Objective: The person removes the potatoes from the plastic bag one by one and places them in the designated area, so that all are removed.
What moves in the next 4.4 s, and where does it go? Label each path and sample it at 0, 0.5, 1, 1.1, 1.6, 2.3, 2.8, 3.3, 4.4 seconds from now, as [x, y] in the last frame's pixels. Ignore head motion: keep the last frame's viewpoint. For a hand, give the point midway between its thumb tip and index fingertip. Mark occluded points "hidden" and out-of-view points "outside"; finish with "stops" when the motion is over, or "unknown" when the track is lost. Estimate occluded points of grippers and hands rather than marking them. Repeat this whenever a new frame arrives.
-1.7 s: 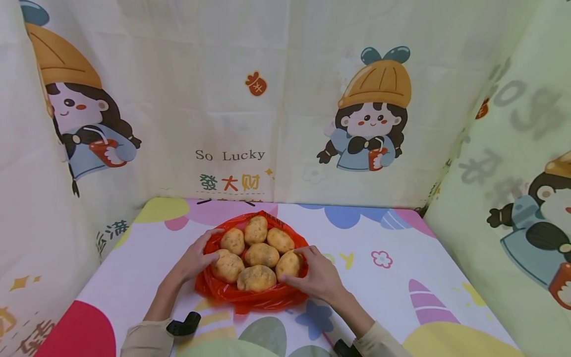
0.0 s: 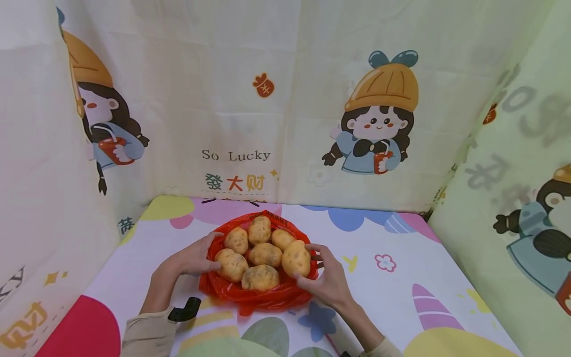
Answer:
yellow potato: [296, 259] [310, 246] [328, 239] [330, 239] [333, 241] [328, 245] stops
right hand: [300, 264] [316, 252] [334, 244] [336, 244] [339, 244] [334, 247] [335, 246] [330, 241] [294, 245]

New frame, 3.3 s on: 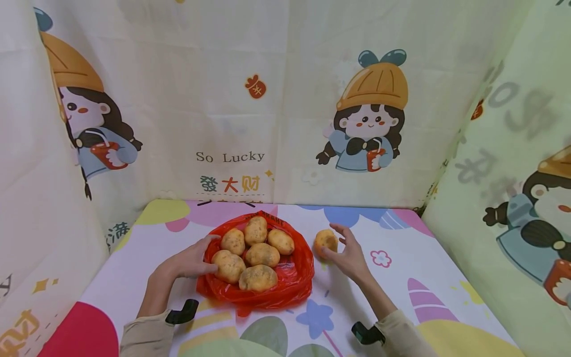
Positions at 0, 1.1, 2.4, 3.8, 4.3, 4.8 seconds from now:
smooth oval yellow potato: [281, 242] [281, 242] [279, 242] [280, 238] [284, 231] [296, 224]
right hand: [326, 239] [290, 243] [282, 245] [284, 240] [289, 235] [303, 230]

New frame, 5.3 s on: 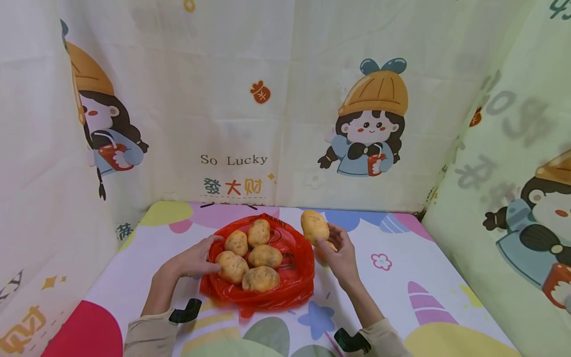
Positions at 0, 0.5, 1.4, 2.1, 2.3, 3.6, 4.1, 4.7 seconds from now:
smooth oval yellow potato: [314, 227] [332, 230] [355, 242] [353, 251] [353, 251] [361, 250] stops
right hand: [323, 233] [340, 235] [363, 247] [361, 255] [362, 255] [357, 246] [337, 243] [311, 248]

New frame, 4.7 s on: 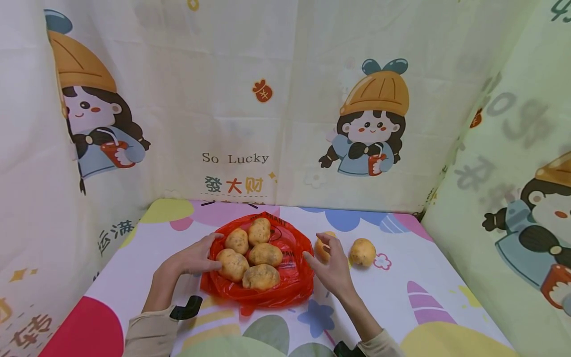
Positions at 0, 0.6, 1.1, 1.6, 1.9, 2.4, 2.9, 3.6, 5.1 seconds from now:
oblong brownish potato: [265, 256] [265, 256] [265, 256] [265, 256] [265, 255] [264, 256] [267, 254] [276, 251] [320, 252]
right hand: [311, 247] [288, 250] [275, 250] [270, 252] [268, 254] [267, 254] [270, 253] [281, 249] [329, 255]

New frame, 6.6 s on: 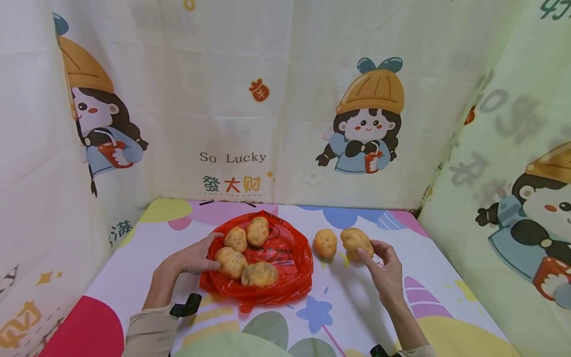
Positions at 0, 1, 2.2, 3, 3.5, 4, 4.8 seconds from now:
oblong brownish potato: [357, 244] [390, 246] [391, 253] [390, 253] [389, 251] [394, 253] [394, 253]
right hand: [367, 248] [399, 251] [401, 256] [400, 252] [385, 246] [365, 243] [328, 249]

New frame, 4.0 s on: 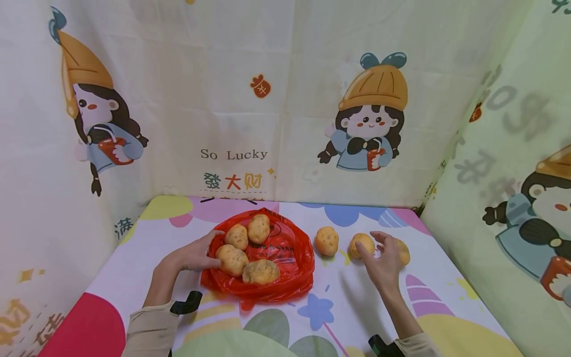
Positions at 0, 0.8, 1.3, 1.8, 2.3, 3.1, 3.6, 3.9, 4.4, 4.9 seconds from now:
right hand: [367, 241] [330, 247] [307, 255] [289, 263] [277, 270] [264, 275] [262, 275] [262, 275] [262, 273] [264, 269]

